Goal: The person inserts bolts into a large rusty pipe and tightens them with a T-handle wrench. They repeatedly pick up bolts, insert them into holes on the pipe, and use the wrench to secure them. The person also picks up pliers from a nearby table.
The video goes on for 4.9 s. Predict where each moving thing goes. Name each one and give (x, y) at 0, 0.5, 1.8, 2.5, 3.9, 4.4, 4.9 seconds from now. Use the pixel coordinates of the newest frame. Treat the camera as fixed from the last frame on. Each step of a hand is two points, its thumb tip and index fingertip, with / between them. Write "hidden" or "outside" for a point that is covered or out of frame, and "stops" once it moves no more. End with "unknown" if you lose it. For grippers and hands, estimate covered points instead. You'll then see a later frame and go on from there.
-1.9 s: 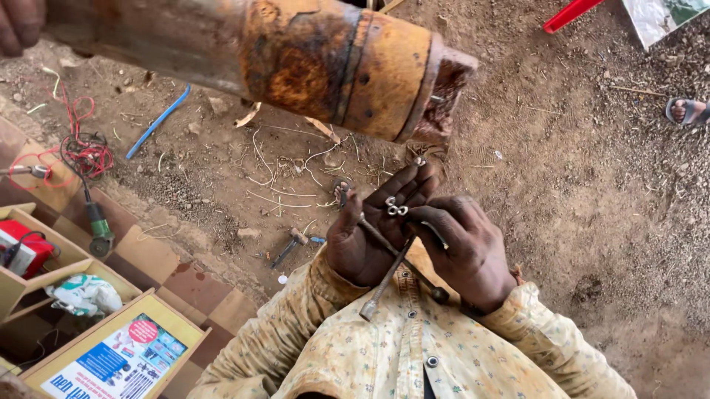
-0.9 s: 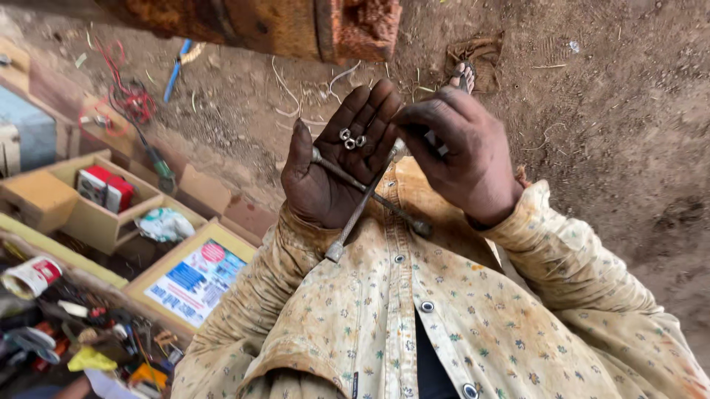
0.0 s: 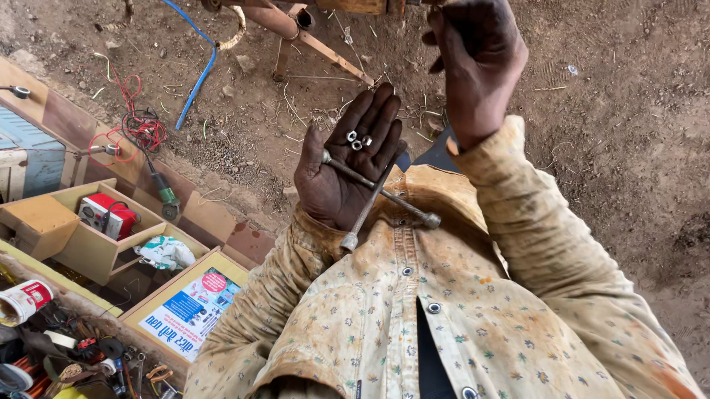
metal cross socket wrench: (378, 188) (357, 197) (360, 186) (365, 196) (288, 197) (287, 243) (326, 377)
handful of steel nuts: (357, 141) (333, 154) (338, 145) (347, 152) (274, 155) hidden hidden
single steel nut: (367, 141) (341, 152) (347, 145) (355, 154) hidden hidden hidden
left hand: (311, 124)/(369, 91) (286, 138)/(340, 105) (297, 126)/(346, 99) (307, 127)/(359, 109) (244, 135)/(300, 131) (225, 221)/(238, 232) outside
right hand: (440, 16)/(445, 4) (425, 12)/(430, 0) (417, 18)/(411, 18) (419, 15)/(410, 8) (355, 40)/(366, 11) (349, 121)/(345, 114) (167, 257)/(170, 258)

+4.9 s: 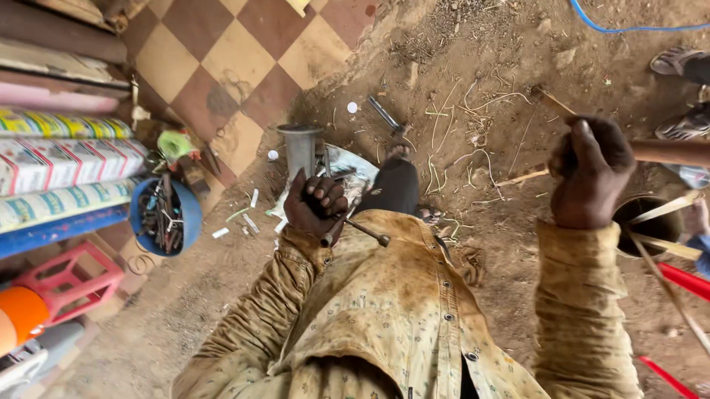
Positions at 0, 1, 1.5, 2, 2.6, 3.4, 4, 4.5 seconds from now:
metal cross socket wrench: (346, 222) (251, 53) (280, 37) (435, 155) (525, 289) (494, 271) (491, 266) (500, 274)
orange-handled pliers: outside outside outside (587, 265) outside outside outside outside
left hand: (297, 167)/(308, 190) (212, 24)/(217, 37) outside/(246, 14) (449, 77)/(425, 102) (605, 244)/(565, 252) (553, 217)/(522, 232) (547, 211)/(518, 228) (559, 219)/(529, 235)
right hand: (581, 128)/(572, 124) outside outside (520, 262)/(511, 253) outside outside outside (666, 398)/outside

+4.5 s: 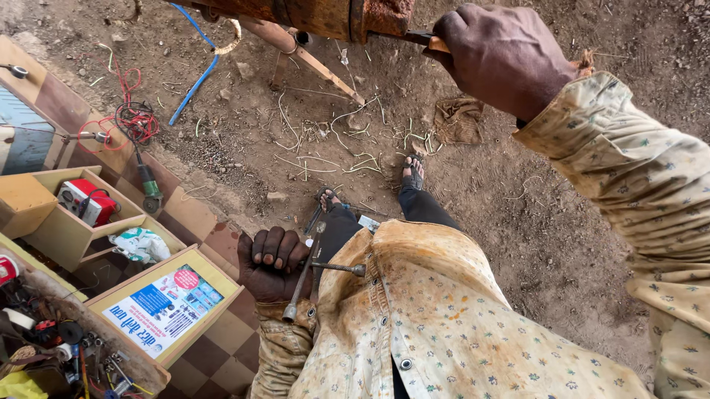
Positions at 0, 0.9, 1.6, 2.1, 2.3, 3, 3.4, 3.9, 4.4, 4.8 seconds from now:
metal cross socket wrench: (308, 264) (310, 273) (312, 268) (315, 265) (314, 262) (310, 266) (302, 262) (299, 253) (308, 250) (307, 265)
orange-handled pliers: (430, 42) (433, 49) (430, 42) (427, 37) (423, 44) (434, 39) (433, 37) (438, 39) (429, 42) (416, 146)
left hand: (239, 236)/(255, 261) (240, 245)/(256, 270) (244, 237)/(259, 264) (248, 232)/(264, 258) (245, 230)/(261, 256) (242, 234)/(258, 260) (237, 228)/(251, 255) (239, 219)/(250, 244) (246, 212)/(257, 241) (238, 232)/(253, 259)
right hand: (438, 51)/(454, 35) (440, 57)/(433, 43) (441, 53)/(444, 41) (449, 41)/(449, 18) (446, 31)/(447, 18) (448, 49)/(436, 30) (454, 46)/(431, 22) (451, 57)/(443, 36) (429, 57)/(426, 46) (405, 150)/(399, 152)

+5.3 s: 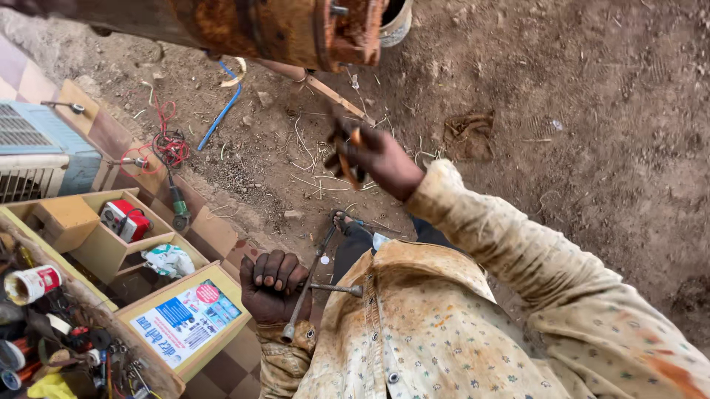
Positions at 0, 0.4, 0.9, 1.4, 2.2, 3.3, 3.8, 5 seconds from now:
metal cross socket wrench: (307, 285) (286, 311) outside outside outside outside outside (279, 255)
orange-handled pliers: (347, 150) (347, 172) (186, 324) (153, 380) (161, 382) stops
handful of steel nuts: hidden hidden hidden hidden hidden outside outside (245, 227)
single steel nut: hidden hidden hidden hidden hidden outside hidden (254, 225)
left hand: (241, 257)/(256, 283) (220, 308)/(238, 320) outside/(184, 398) outside outside outside outside/(133, 395) (202, 231)/(237, 193)
right hand: (348, 142)/(337, 139) (323, 174)/(324, 173) (177, 350)/(179, 331) (158, 395)/(130, 385) outside/(123, 396) outside outside (386, 78)/(381, 71)

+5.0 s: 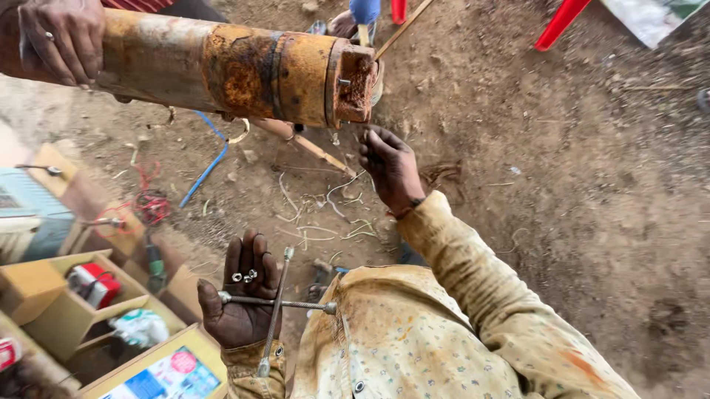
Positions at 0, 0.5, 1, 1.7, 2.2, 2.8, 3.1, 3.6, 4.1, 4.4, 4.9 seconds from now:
metal cross socket wrench: (277, 303) (277, 327) (273, 336) (318, 315) (355, 300) (270, 282) (243, 268) (248, 270) (244, 271) (237, 268) (228, 264)
handful of steel nuts: (243, 276) (239, 305) (237, 314) (290, 279) (328, 264) (239, 258) (213, 243) (218, 247) (211, 253) (204, 251) (196, 249)
single steel nut: (252, 274) (249, 301) (245, 310) (299, 273) (341, 258) (344, 120) (345, 119) (342, 119) hidden hidden hidden
left hand: (199, 282)/(235, 243) (194, 314)/(226, 270) (192, 325)/(223, 281) (243, 290)/(284, 236) (287, 267)/(329, 224) (203, 254)/(234, 223) (180, 236)/(211, 210) (188, 240)/(214, 214) (178, 249)/(199, 221) (171, 248)/(193, 216) (165, 248)/(186, 217)
right hand: (373, 134)/(367, 128) (349, 122)/(344, 122) (343, 120)/(339, 117) (333, 237)/(326, 224) (351, 264)/(344, 251) (344, 115)/(342, 115) (345, 113)/(346, 117) (342, 122)/(343, 112) (334, 96)/(331, 122) (328, 91)/(324, 120) (313, 82)/(322, 107)

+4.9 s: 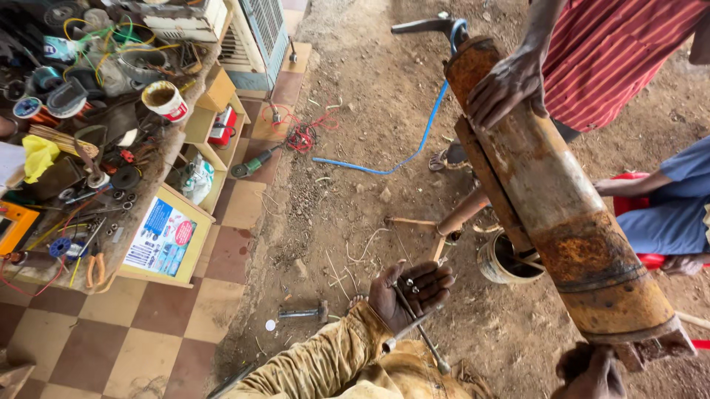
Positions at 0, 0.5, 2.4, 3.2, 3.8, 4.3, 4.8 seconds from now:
metal cross socket wrench: (417, 320) (402, 318) (385, 322) (511, 397) (613, 396) outside outside
handful of steel nuts: (412, 285) (397, 283) (376, 285) hidden hidden hidden hidden
left hand: (398, 259)/(434, 265) (383, 256)/(417, 261) (356, 259)/(391, 260) (461, 300)/(472, 320) (594, 372)/(587, 365) (606, 368)/(596, 370) (617, 375)/(602, 374)
right hand: (621, 329)/(586, 332) (617, 334)/(579, 344) (429, 278)/(458, 259) outside/(521, 396) outside/(627, 390) outside/(610, 395) outside

